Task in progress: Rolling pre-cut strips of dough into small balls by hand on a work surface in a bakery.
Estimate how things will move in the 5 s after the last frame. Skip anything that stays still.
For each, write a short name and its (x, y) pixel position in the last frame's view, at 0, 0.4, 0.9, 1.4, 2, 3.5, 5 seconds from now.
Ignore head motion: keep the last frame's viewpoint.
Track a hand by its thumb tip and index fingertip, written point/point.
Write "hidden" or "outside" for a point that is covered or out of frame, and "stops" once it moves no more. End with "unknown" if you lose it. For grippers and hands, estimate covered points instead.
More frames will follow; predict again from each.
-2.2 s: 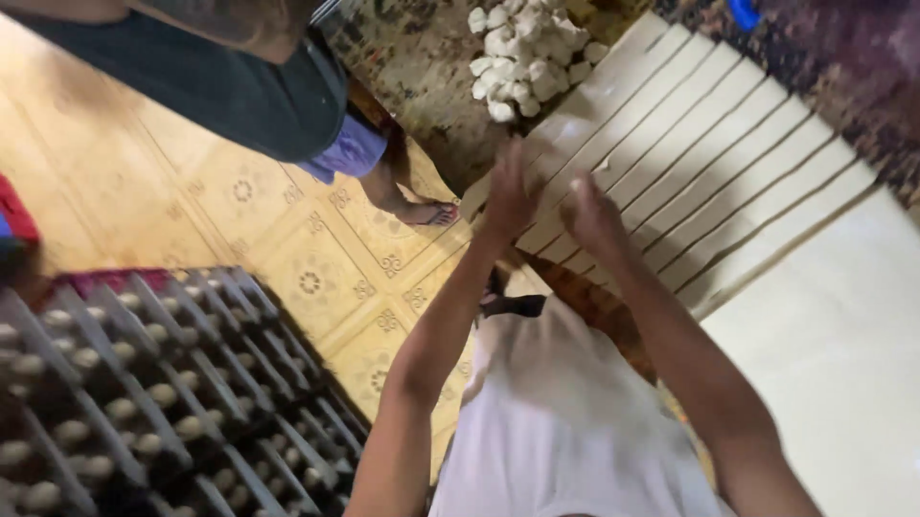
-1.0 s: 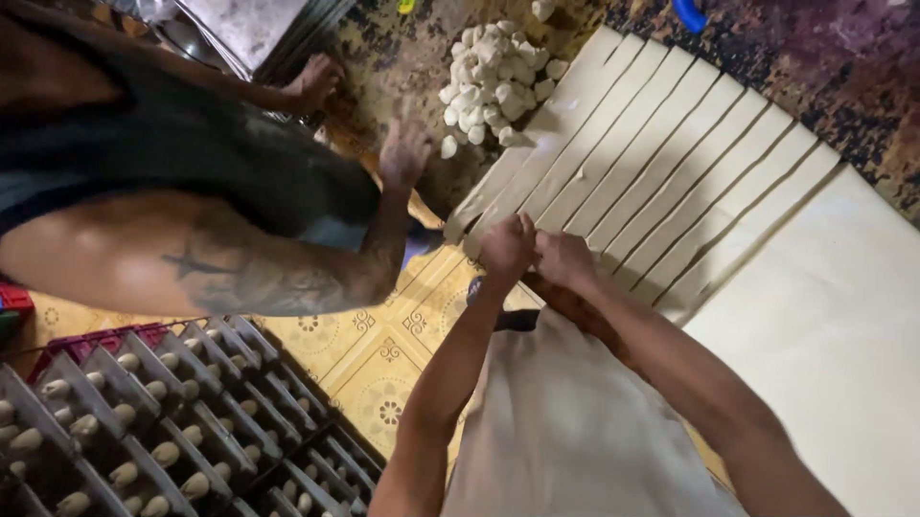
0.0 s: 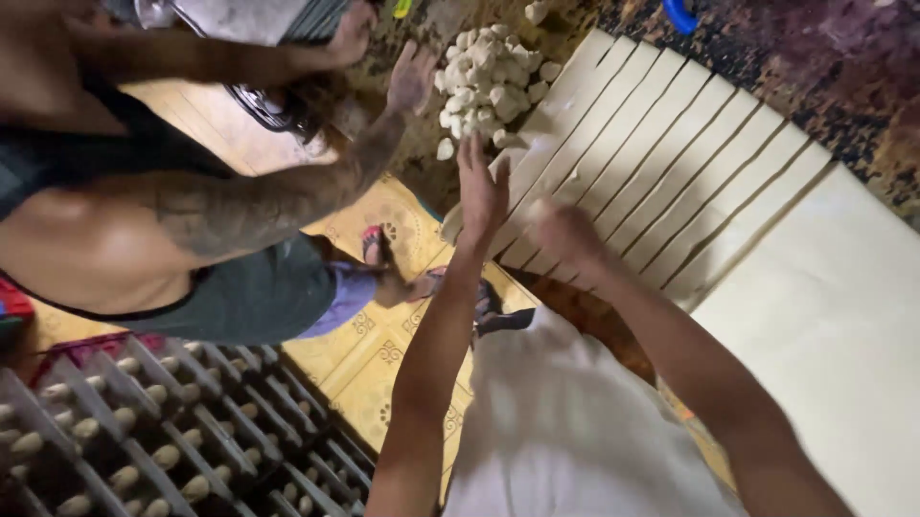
short dough strip: (540, 211) (548, 238) (548, 206) (537, 247) (545, 240) (590, 222) hidden
pile of dough pieces: (486, 83) (486, 83) (486, 83) (486, 83) (486, 83) (486, 83) outside
left hand: (508, 161)/(482, 137) (547, 222)/(535, 240) (518, 190)/(496, 170) (526, 212)/(517, 227) (542, 230)/(533, 238) (541, 190)/(519, 158) outside
right hand: (534, 222)/(543, 215) (554, 245)/(551, 233) (532, 232)/(534, 221) (528, 252)/(545, 249) (553, 255)/(544, 236) (556, 243)/(583, 245) unknown

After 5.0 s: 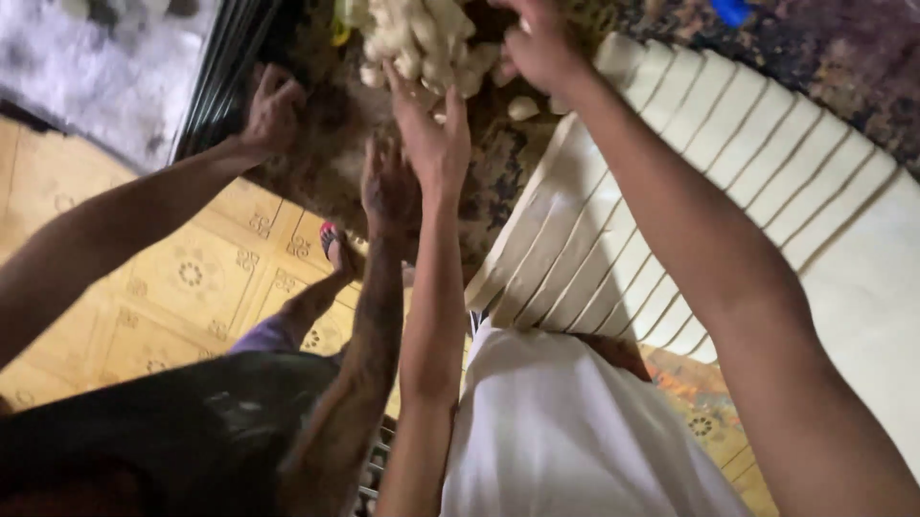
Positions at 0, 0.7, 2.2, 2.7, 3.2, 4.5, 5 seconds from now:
long dough strip: (532, 194) (547, 186) (618, 326) (737, 324) (752, 339) (745, 308) (761, 341)
pile of dough pieces: (423, 37) (439, 74) stops
left hand: (450, 87)/(387, 61) (618, 91)/(614, 57) (498, 377)/(484, 357) (610, 329)/(594, 340) (589, 295)/(578, 295) (616, 344)/(594, 336) (584, 287)/(567, 293)

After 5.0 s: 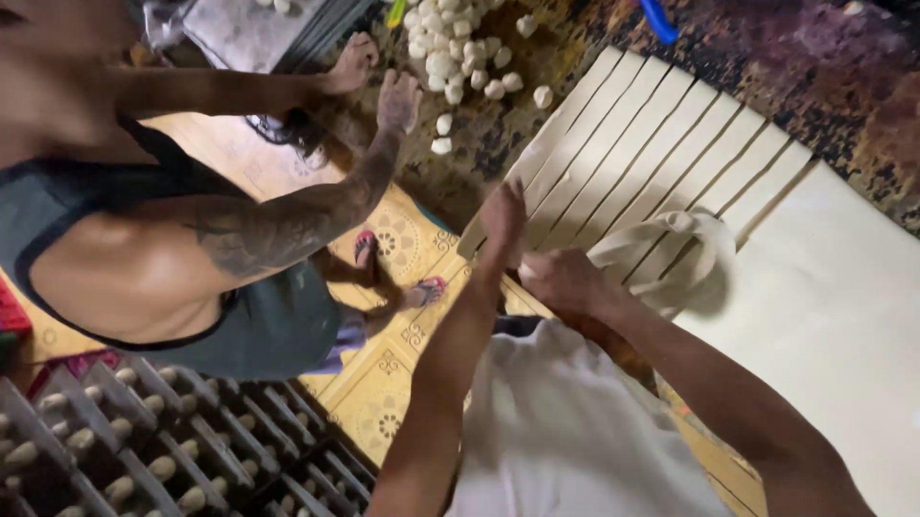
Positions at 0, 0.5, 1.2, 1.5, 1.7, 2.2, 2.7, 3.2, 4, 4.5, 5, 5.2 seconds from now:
long dough strip: (668, 247) (669, 255) (671, 261) (666, 257) (670, 256) (663, 261) (675, 262) (671, 257) (668, 264) (665, 268) stops
left hand: (525, 186)/(513, 196) (547, 250)/(544, 242) (557, 246)/(542, 251) (544, 215)/(534, 241) (519, 166)/(504, 166) (549, 246)/(540, 249) (555, 222)/(542, 205) (534, 201)/(525, 220) (539, 205)/(534, 228) (554, 229)/(544, 243) (524, 180)/(499, 158) (544, 258)/(548, 249)
right hand: (533, 274)/(537, 273) (564, 269)/(555, 254) (553, 267)/(555, 236) (541, 263)/(557, 255) (528, 251)/(539, 249) (555, 261)/(556, 256) (546, 243)/(557, 207) (533, 256)/(545, 250) (541, 256)/(554, 253) (556, 262)/(556, 238) (525, 249)/(539, 233) (546, 266)/(549, 234)

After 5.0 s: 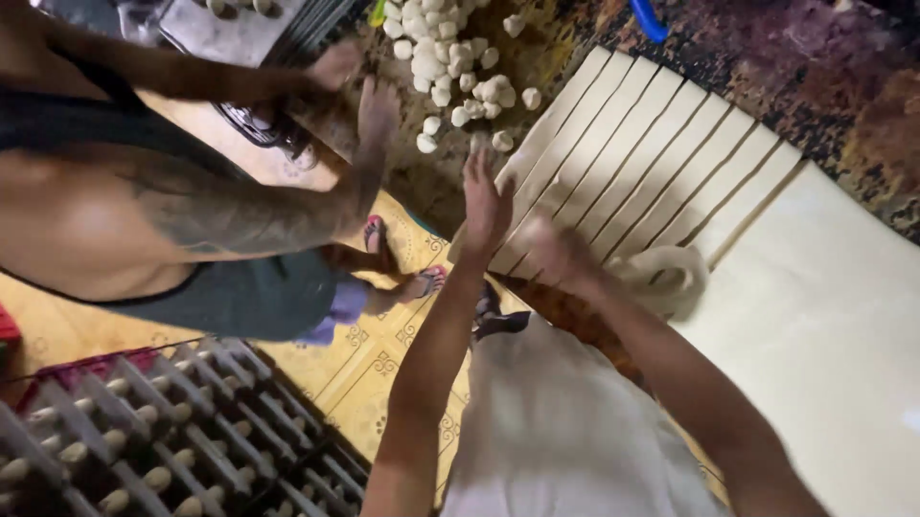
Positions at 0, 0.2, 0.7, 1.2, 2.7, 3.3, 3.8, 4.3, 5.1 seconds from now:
left hand: (515, 179)/(490, 157) (536, 257)/(540, 248) (519, 189)/(508, 201) (549, 232)/(535, 253) (556, 257)/(542, 236) (519, 189)/(494, 166) (553, 229)/(541, 243) (544, 222)/(528, 198) (565, 226)/(550, 245)
right hand: (517, 252)/(531, 235) (538, 268)/(541, 236) (511, 263)/(520, 247) (538, 272)/(551, 249) (545, 266)/(543, 233) (535, 225)/(536, 229) (559, 262)/(556, 255) (563, 214)/(558, 206) (570, 264)/(567, 256)

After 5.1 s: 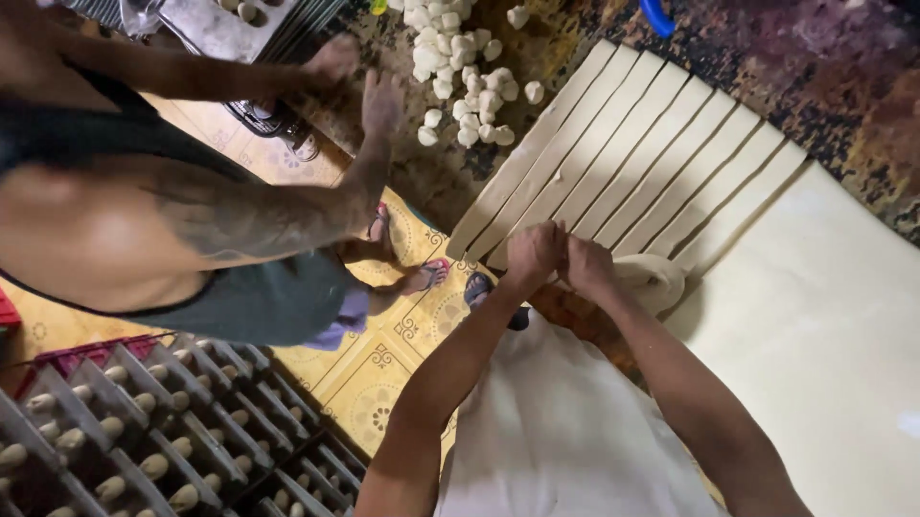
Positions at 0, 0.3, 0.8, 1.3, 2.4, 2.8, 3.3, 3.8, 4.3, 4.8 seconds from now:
long dough strip: (647, 280) (638, 276) (644, 277) (636, 276) (580, 256) (606, 274) (569, 192) (549, 257) (555, 240) (556, 254)
left hand: (565, 224)/(550, 242) (544, 195)/(532, 198) (559, 230)/(550, 242) (534, 168)/(515, 169) (543, 194)/(524, 157) (547, 227)/(538, 246) (550, 188)/(534, 166) (548, 218)/(538, 236) (558, 236)/(549, 233) (553, 183)/(539, 191)
right hand: (570, 261)/(567, 254) (554, 275)/(536, 244) (555, 267)/(564, 225) (532, 255)/(546, 247) (545, 216)/(563, 205) (536, 263)/(546, 236) (552, 212)/(572, 202) (558, 259)/(557, 262) (563, 250)/(553, 226) (555, 253)/(566, 252)

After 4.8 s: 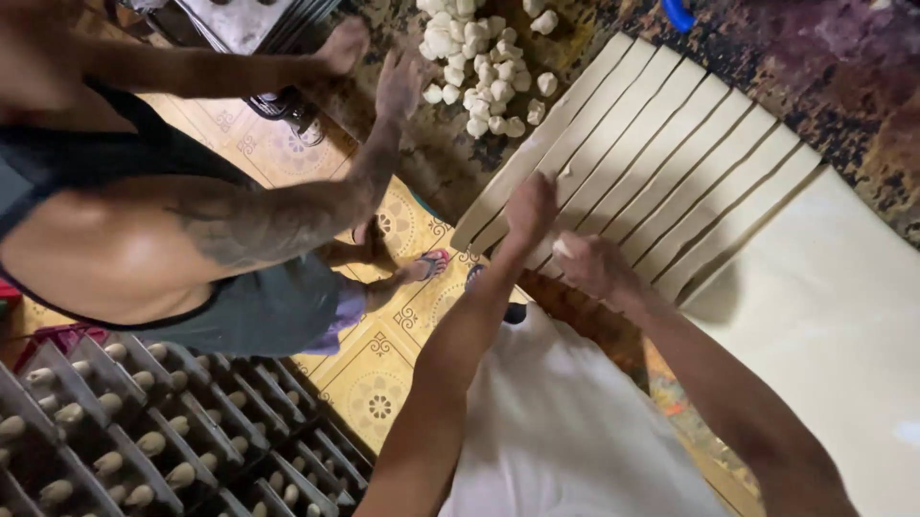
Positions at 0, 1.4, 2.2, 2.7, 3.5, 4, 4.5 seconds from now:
long dough strip: (563, 250) (561, 242) (566, 243) (574, 183) (588, 186) (565, 251) (568, 245)
left hand: (563, 177)/(549, 185) (567, 220)/(553, 237) (567, 216)/(564, 238) (559, 201)/(544, 168) (568, 183)/(544, 167) (567, 212)/(556, 231) (573, 222)/(563, 214)
right hand: (562, 249)/(574, 248) (549, 256)/(561, 240) (567, 257)/(567, 238) (561, 220)/(576, 202) (569, 202)/(581, 194) (572, 259)/(574, 254) (563, 267)/(565, 233)

